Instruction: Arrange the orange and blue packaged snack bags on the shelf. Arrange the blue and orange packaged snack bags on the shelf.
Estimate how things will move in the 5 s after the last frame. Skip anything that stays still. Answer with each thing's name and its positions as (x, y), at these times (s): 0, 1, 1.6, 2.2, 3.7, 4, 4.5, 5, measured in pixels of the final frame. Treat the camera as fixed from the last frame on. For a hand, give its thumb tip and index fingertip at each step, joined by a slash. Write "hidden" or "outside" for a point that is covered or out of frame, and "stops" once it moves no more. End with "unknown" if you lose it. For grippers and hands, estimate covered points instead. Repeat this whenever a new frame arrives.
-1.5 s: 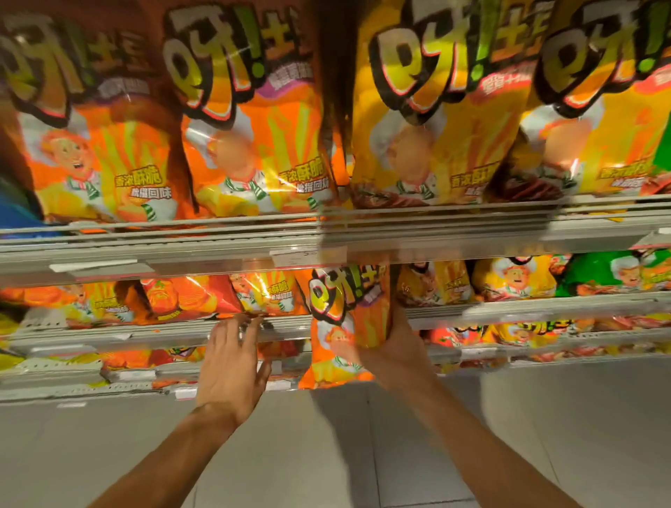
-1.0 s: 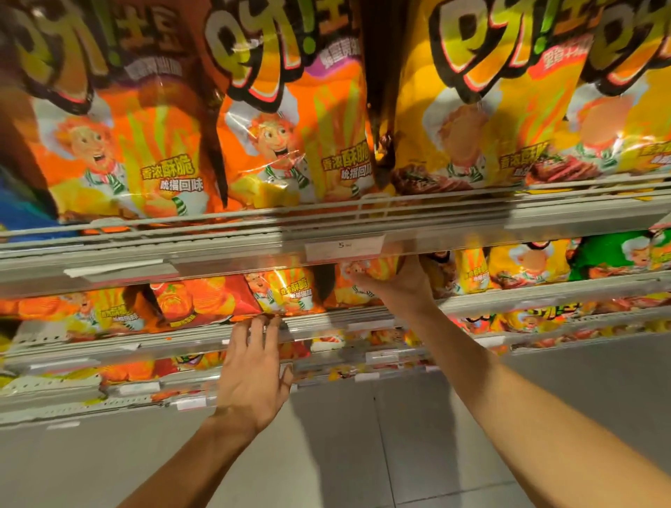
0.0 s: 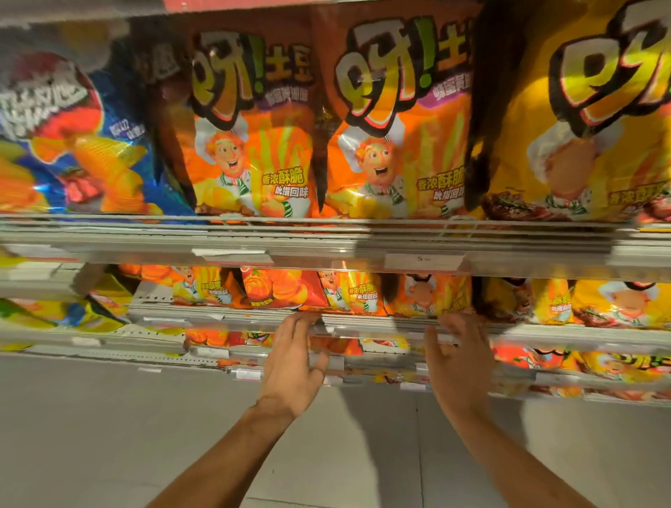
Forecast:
orange potato stick bag: (351, 292) (351, 287) (355, 308) (388, 318) (348, 291) stops
red ridged chip bag: (281, 288) (280, 288) (277, 290) (295, 290) (277, 288) (269, 289) (265, 287) (272, 284)
left hand: (324, 350)/(317, 315) (277, 281)/(266, 272) (279, 286)/(262, 280) (297, 290)/(281, 278) (274, 285)/(256, 268) (252, 296)/(238, 276) (193, 280)/(171, 270) (208, 278)/(200, 266)
right hand: (430, 332)/(442, 323) (323, 273)/(351, 265) (335, 304)/(377, 278) (366, 322)/(413, 288) (338, 284)/(380, 264) (346, 296)/(370, 286) (248, 293)/(293, 274) (252, 277)/(293, 261)

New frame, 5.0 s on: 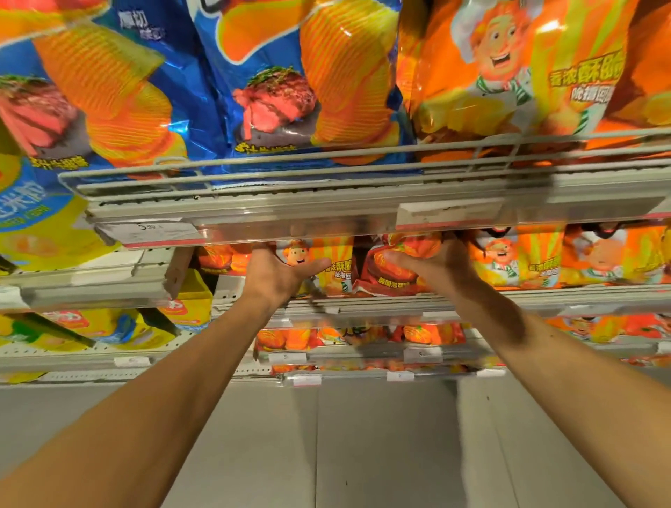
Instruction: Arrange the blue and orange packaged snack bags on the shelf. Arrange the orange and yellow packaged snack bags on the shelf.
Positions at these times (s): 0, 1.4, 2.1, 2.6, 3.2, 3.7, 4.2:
red ridged chip bag: (398, 264) (578, 347) (442, 329) (308, 262) (314, 267) (319, 263) (319, 263)
orange potato stick bag: (315, 265) (428, 261) (425, 256) stops
left hand: (334, 261)/(310, 249) (420, 254)/(402, 241) (370, 281)/(358, 271) (264, 340)/(254, 293) (280, 343)/(254, 294) (336, 364)/(311, 345) (354, 361)/(336, 353)
right hand: (383, 255)/(413, 235) (554, 380)/(587, 339) (423, 366)/(460, 311) (287, 248)/(327, 236) (296, 279)/(353, 241) (411, 350)/(421, 332) (449, 355)/(466, 338)

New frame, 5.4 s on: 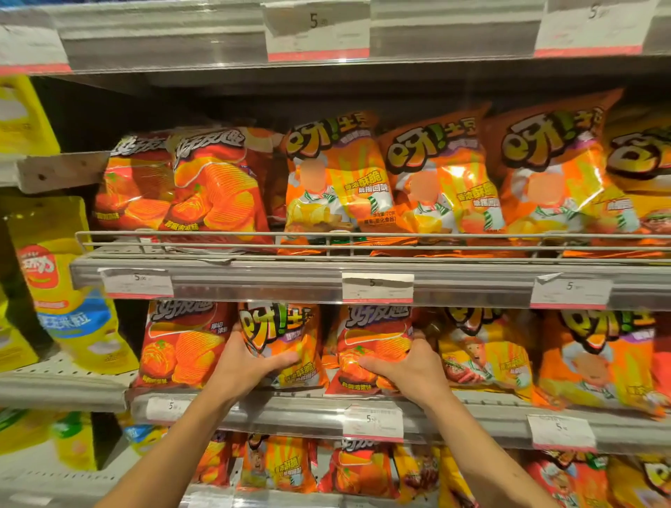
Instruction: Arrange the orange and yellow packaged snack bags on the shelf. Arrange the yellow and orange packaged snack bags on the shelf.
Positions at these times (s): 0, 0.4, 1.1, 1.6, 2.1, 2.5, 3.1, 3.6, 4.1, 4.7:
orange potato stick bag: (281, 344) (284, 337) (390, 345) (367, 333) (392, 348) stops
red ridged chip bag: (371, 349) (389, 347) (507, 421) (449, 426) (310, 368) (283, 338) (284, 341) (277, 340) (277, 340) hidden
left hand: (298, 360)/(271, 326) (303, 339)/(275, 322) (413, 346)/(376, 333) (393, 358)/(381, 361) (235, 474)/(231, 434) (234, 489)/(224, 427) (255, 438)/(240, 403) (394, 427)/(396, 419) (578, 402)/(550, 375) outside
right hand: (358, 359)/(391, 341) (375, 350)/(415, 327) (485, 470)/(504, 421) (433, 487)/(448, 421) (288, 398)/(320, 364) (257, 348)/(300, 339) (269, 381)/(322, 339) (467, 408)/(478, 396) outside outside

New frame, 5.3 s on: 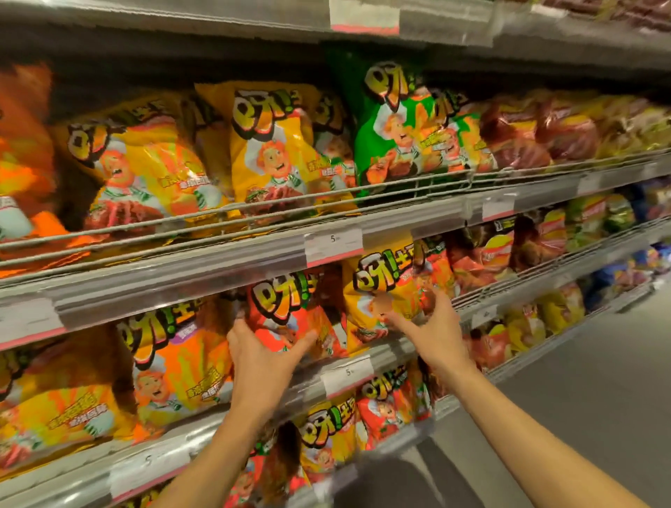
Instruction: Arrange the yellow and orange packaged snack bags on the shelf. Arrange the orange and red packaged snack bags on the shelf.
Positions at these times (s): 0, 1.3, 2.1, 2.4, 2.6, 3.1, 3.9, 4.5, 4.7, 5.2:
red potato stick bag: (291, 314) (338, 294) (381, 281) (387, 284) (386, 282) (379, 284) (390, 289) stops
yellow potato stick bag: (384, 293) (472, 317) (485, 360) (488, 356) (484, 358) (483, 364) (282, 329) (283, 325) (283, 327) (289, 322)
left hand: (316, 332)/(252, 312) (373, 290)/(325, 287) (409, 280)/(364, 287) (410, 291)/(366, 292) (412, 282)/(367, 293) (407, 303)/(353, 302) (159, 472)/(139, 452) (150, 470)/(130, 453) (153, 473)/(134, 451) (133, 486)/(120, 444)
right hand: (384, 310)/(420, 283) (457, 329)/(464, 315) (477, 380)/(479, 359) (477, 375)/(484, 350) (474, 378)/(483, 348) (477, 388)/(484, 350) (266, 332)/(301, 308) (271, 334)/(300, 315) (272, 338)/(303, 318) (290, 346)/(320, 330)

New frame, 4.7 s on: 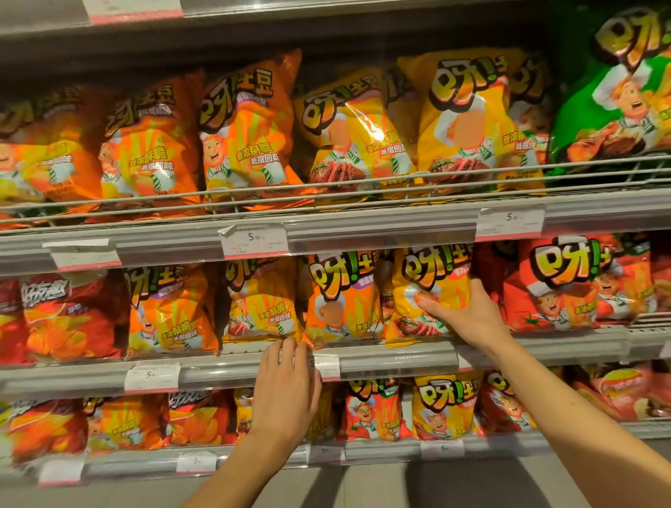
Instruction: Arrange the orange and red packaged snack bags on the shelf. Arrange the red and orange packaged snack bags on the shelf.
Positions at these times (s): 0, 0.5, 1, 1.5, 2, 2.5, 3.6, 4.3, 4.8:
yellow potato stick bag: (262, 301) (262, 301) (262, 301) (264, 301) (254, 298) (287, 298) (275, 292) stops
orange potato stick bag: (343, 299) (343, 299) (341, 296) (342, 296) (336, 290) (396, 317) (339, 357) (258, 299) (257, 301)
left hand: (316, 373)/(304, 354) (306, 376)/(299, 345) (257, 307)/(216, 284) (269, 303)/(255, 295) (263, 300)/(246, 291) (314, 314)/(285, 296) (285, 332)/(280, 314) (190, 398)/(189, 367) (202, 396)/(194, 365)
right hand: (420, 301)/(449, 290) (436, 312)/(465, 305) (317, 310)/(375, 272) (316, 311)/(354, 290) (306, 298)/(364, 277) (371, 324)/(404, 298) (310, 396)/(357, 338) (226, 298)/(285, 289) (228, 313)/(291, 299)

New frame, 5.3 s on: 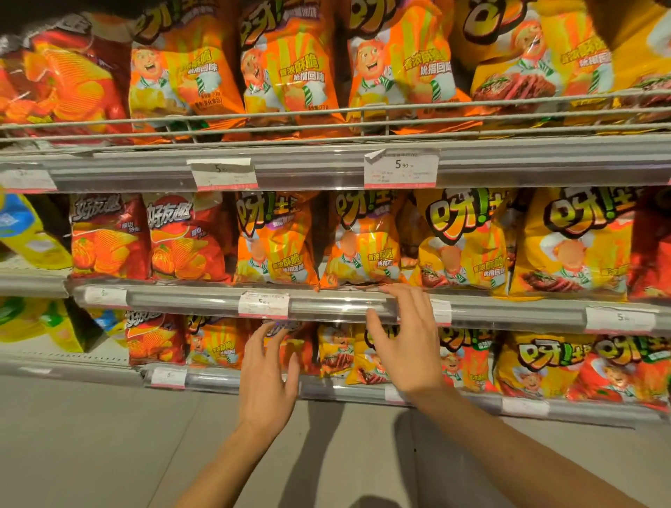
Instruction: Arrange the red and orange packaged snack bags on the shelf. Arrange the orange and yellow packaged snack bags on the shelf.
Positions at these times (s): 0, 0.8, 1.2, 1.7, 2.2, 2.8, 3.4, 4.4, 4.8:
orange potato stick bag: (215, 341) (215, 341) (217, 336) (210, 334) (269, 337) (269, 340) (284, 342) stops
red ridged chip bag: (294, 346) (294, 346) (278, 339) (268, 339) (332, 367) (296, 368) (214, 333) (216, 339) (216, 339)
left hand: (294, 355)/(287, 332) (210, 364)/(190, 356) (227, 344)/(207, 333) (220, 337)/(196, 327) (276, 343)/(250, 330) (270, 351)/(266, 347) (209, 389)/(197, 367) (224, 386)/(213, 376) (319, 392)/(320, 396)
right hand: (370, 311)/(378, 289) (275, 363)/(313, 340) (265, 352)/(286, 356) (256, 348)/(290, 334) (316, 389)/(350, 369) (276, 393)/(318, 367) (200, 341)/(240, 330) (226, 377)/(247, 357) (360, 383)/(371, 377)

